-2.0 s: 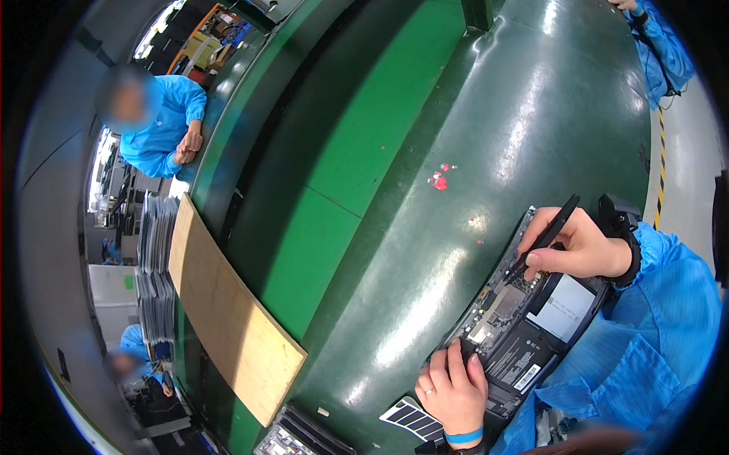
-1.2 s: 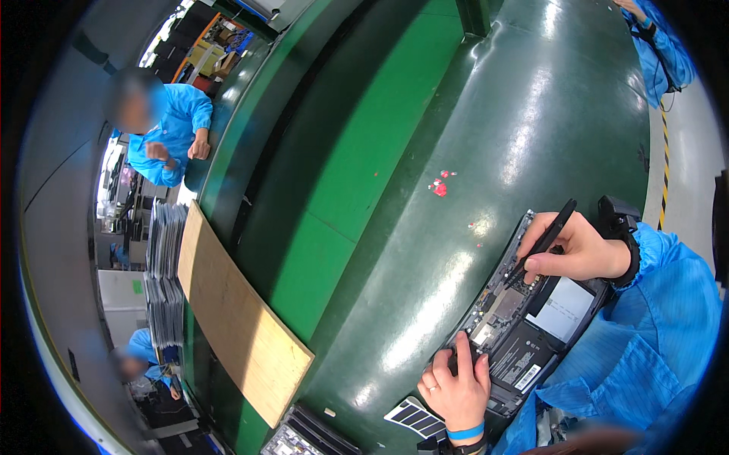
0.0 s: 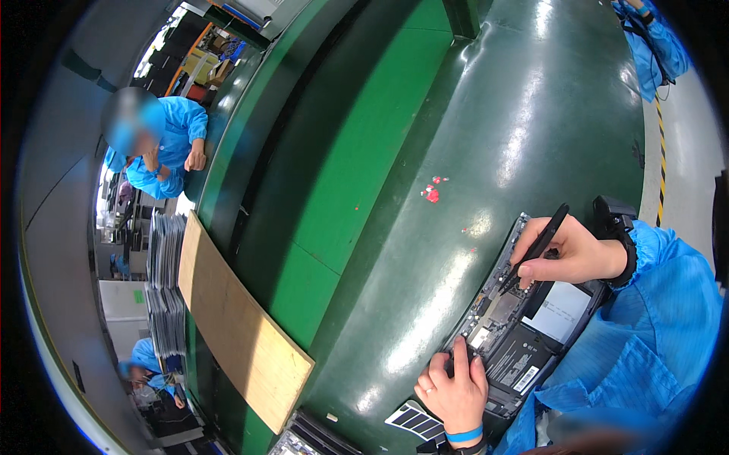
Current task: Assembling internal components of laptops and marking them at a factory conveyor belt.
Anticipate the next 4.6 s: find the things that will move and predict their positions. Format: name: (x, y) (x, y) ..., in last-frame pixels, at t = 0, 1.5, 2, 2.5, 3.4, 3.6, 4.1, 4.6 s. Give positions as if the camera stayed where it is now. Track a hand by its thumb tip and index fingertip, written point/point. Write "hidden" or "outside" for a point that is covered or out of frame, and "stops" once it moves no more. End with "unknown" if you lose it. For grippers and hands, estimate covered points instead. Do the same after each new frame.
open laptop chassis with battery and circuit board: (521, 323) (521, 323) (512, 320) (516, 324) (518, 330) (525, 339) (533, 345) (568, 327)
black tweezers: (538, 246) (520, 226) (586, 206) (587, 238) (585, 239) (586, 244) (597, 229) (565, 257)
left hand: (474, 357)/(458, 340) (449, 360)/(434, 345) (451, 393)/(429, 391) (468, 390)/(430, 382) unknown
right hand: (523, 275)/(514, 261) (505, 253)/(500, 248) (578, 223)/(567, 212) (576, 244)/(565, 243) (573, 250)/(564, 246) (572, 255)/(564, 251) (582, 243)/(571, 234) (551, 269)/(549, 250)

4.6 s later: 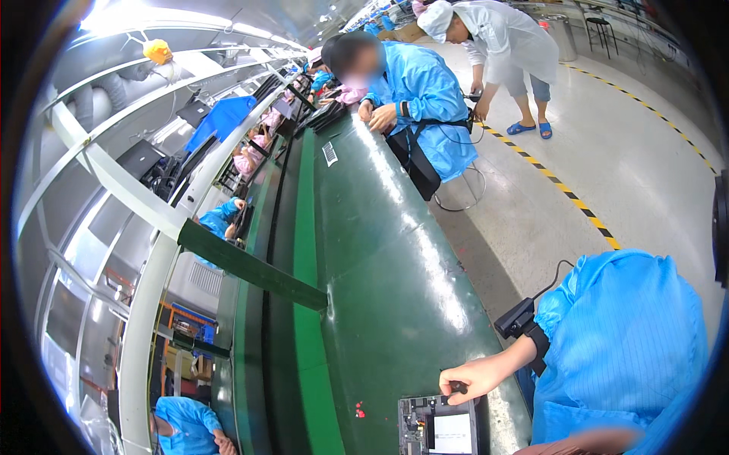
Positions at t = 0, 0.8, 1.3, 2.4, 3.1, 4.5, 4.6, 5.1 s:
open laptop chassis with battery and circuit board: (442, 438) (371, 450) outside outside stops
black tweezers: (458, 387) hidden hidden outside outside outside outside outside
left hand: (462, 406)/(431, 398) outside outside outside outside unknown
right hand: (448, 404)/(446, 393) (373, 403)/(375, 392) outside outside outside outside outside outside

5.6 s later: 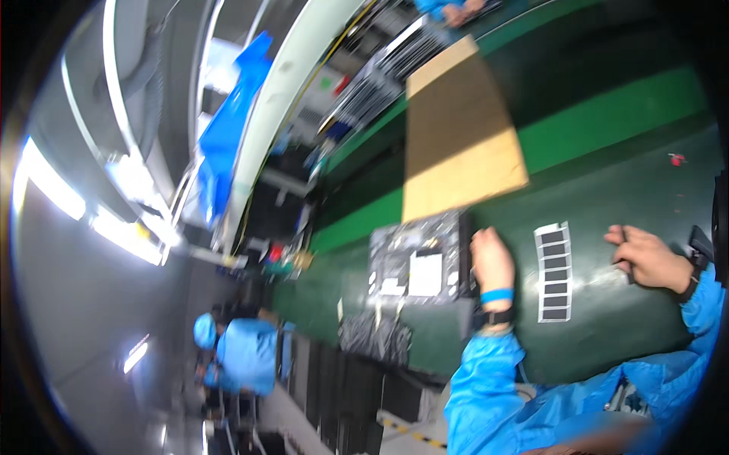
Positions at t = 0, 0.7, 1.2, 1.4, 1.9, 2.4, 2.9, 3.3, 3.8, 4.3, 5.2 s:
black tweezers: (625, 254) (617, 236) (614, 223) (618, 227) (620, 229) (618, 233) stops
small gray adhesive pad: (529, 238) (597, 237) (609, 224) (610, 223) (612, 223) stops
left hand: (492, 244)/(491, 233) (582, 239)/(583, 227) (588, 235)/(589, 234) (587, 238)/(587, 235) (591, 240)/(589, 234) (590, 242)/(588, 236) (595, 247)/(591, 237) (595, 247)/(593, 242) (595, 247)/(593, 244) (590, 246)/(591, 242) (596, 249)/(594, 246)
right hand: (623, 267)/(623, 262) (597, 255)/(596, 228) (600, 241)/(597, 229) (602, 252)/(602, 233) (606, 243)/(603, 235) (605, 241)/(604, 239) (606, 248)/(608, 243) stops

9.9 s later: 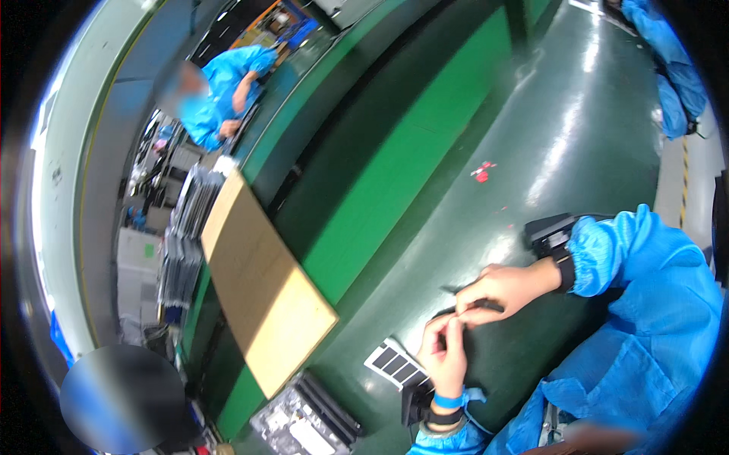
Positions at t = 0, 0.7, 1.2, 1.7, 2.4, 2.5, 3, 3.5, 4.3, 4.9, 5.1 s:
black tweezers: (475, 299) (473, 281) (471, 267) (470, 260) (471, 266) (471, 259) (472, 269) (474, 276) (464, 278) (471, 280) (471, 283)
small gray adhesive pad: (457, 315) hidden hidden hidden hidden hidden hidden (461, 293) (451, 302) (460, 295) (460, 297)
left hand: (453, 321)/(452, 314) (444, 301)/(440, 294) (445, 285)/(438, 278) (444, 293)/(434, 283) (445, 288)/(435, 282) (447, 286)/(437, 279) (454, 287)/(447, 281) (459, 291)/(452, 283) unknown
right hand: (467, 323)/(467, 318) (464, 300)/(471, 299) (469, 281)/(476, 280) (479, 267)/(484, 265) (463, 285)/(467, 282) (473, 278)/(476, 275) (470, 285)/(472, 281) (459, 305)/(460, 299) (443, 314)/(441, 307) (445, 320)/(442, 312) (443, 324)/(439, 316)

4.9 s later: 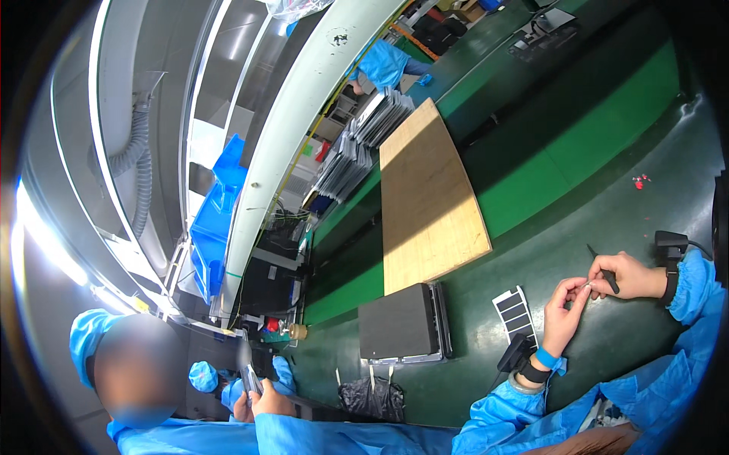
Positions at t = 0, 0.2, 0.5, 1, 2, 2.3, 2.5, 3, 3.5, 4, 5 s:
black tweezers: (604, 270) (603, 272) (605, 273) (608, 277) (608, 271) (596, 282) (599, 282) (601, 279) (603, 280) (601, 282) (600, 287)
left hand: (578, 290)/(575, 281) (572, 295)/(569, 286) (565, 300)/(562, 291) (575, 282)/(572, 270) (587, 286)/(584, 277) (572, 295)/(569, 285) (572, 295)/(567, 287) (574, 297)/(569, 289) (580, 297)/(575, 291) (582, 299)/(580, 294) (581, 302)/(580, 299)
right hand: (573, 292)/(573, 286) (570, 294)/(569, 287) (574, 295)/(572, 287) (582, 291)/(580, 282) (595, 286)/(594, 282) (585, 300)/(582, 289) (589, 298)/(586, 290) (589, 292)/(589, 289) (591, 297)/(592, 291) (590, 299)/(591, 293) (589, 302)/(593, 298)

